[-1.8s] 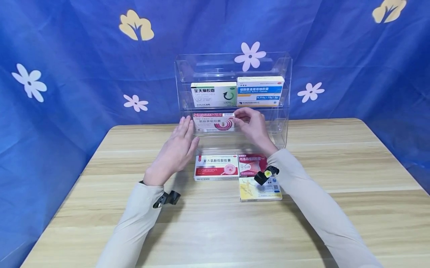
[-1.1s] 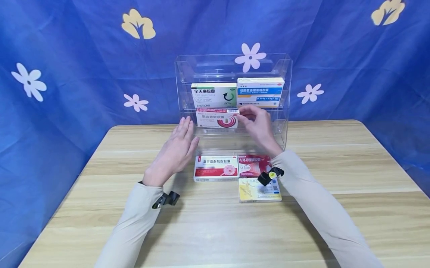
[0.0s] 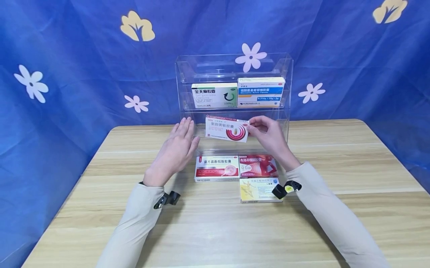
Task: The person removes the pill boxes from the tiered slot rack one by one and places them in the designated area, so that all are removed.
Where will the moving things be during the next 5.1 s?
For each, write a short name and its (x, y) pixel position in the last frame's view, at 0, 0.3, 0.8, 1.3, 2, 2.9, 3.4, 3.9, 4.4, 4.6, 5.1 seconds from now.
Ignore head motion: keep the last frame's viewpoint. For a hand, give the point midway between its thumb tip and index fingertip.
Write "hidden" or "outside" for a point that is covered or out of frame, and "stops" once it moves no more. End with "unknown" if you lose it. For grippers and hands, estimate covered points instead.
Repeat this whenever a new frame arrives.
white pill box with pink arcs: (226, 129) (227, 137) (227, 147) (221, 160) (217, 186) (218, 189) stops
right hand: (237, 124) (239, 130) (237, 141) (232, 152) (223, 175) (227, 178) (226, 178) (213, 194) (209, 209) (210, 208) (225, 148)

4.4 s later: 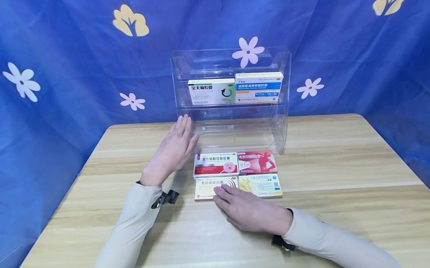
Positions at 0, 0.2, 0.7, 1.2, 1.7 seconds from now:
right hand: (208, 208) (209, 206) (223, 145) (263, 74) (264, 76)

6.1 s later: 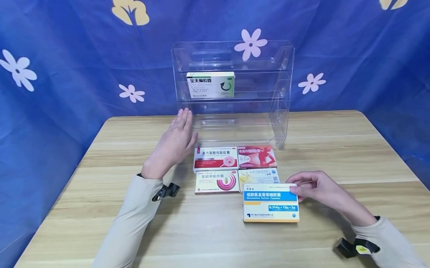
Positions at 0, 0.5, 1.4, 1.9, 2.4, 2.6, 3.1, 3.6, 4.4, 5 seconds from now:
right hand: (279, 187) (278, 192) (274, 194) (274, 191) (272, 191) (271, 190) (271, 191) (271, 190) (274, 175) (260, 157)

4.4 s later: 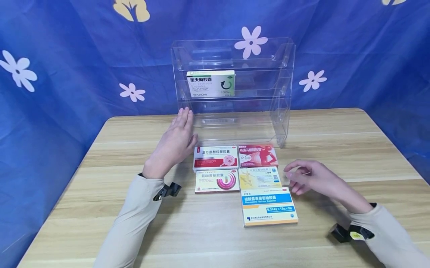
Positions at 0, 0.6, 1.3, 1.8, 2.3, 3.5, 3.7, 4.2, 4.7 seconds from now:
white and green pill box: (211, 84) (211, 84) (211, 84) (211, 84) (211, 84) (211, 84) (212, 83) (214, 79) (218, 77)
right hand: (275, 174) (261, 156) (242, 115) (232, 89) (227, 79) (221, 76) (221, 75) (225, 70) (230, 67)

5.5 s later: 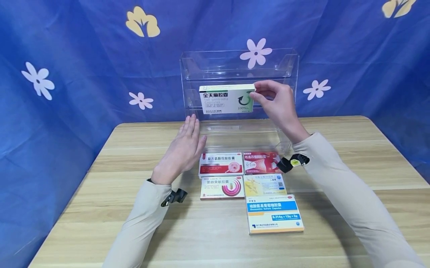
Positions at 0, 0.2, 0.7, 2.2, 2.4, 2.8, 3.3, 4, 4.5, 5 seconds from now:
white and green pill box: (227, 99) (227, 102) (231, 108) (232, 135) (232, 137) (231, 143) (230, 148) (229, 155) (228, 163) (223, 180)
right hand: (241, 89) (241, 91) (244, 98) (244, 127) (243, 129) (242, 134) (241, 139) (239, 147) (238, 153) (233, 168)

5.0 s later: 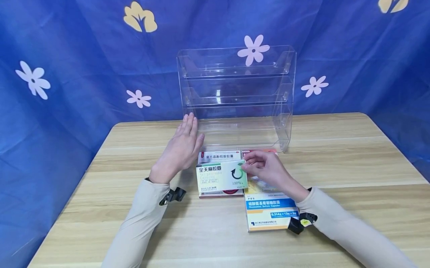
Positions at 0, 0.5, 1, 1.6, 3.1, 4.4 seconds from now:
white and green pill box: (222, 177) (220, 201) (220, 208) (219, 211) stops
right hand: (231, 165) (228, 187) (229, 194) (233, 197) (209, 214) (234, 184)

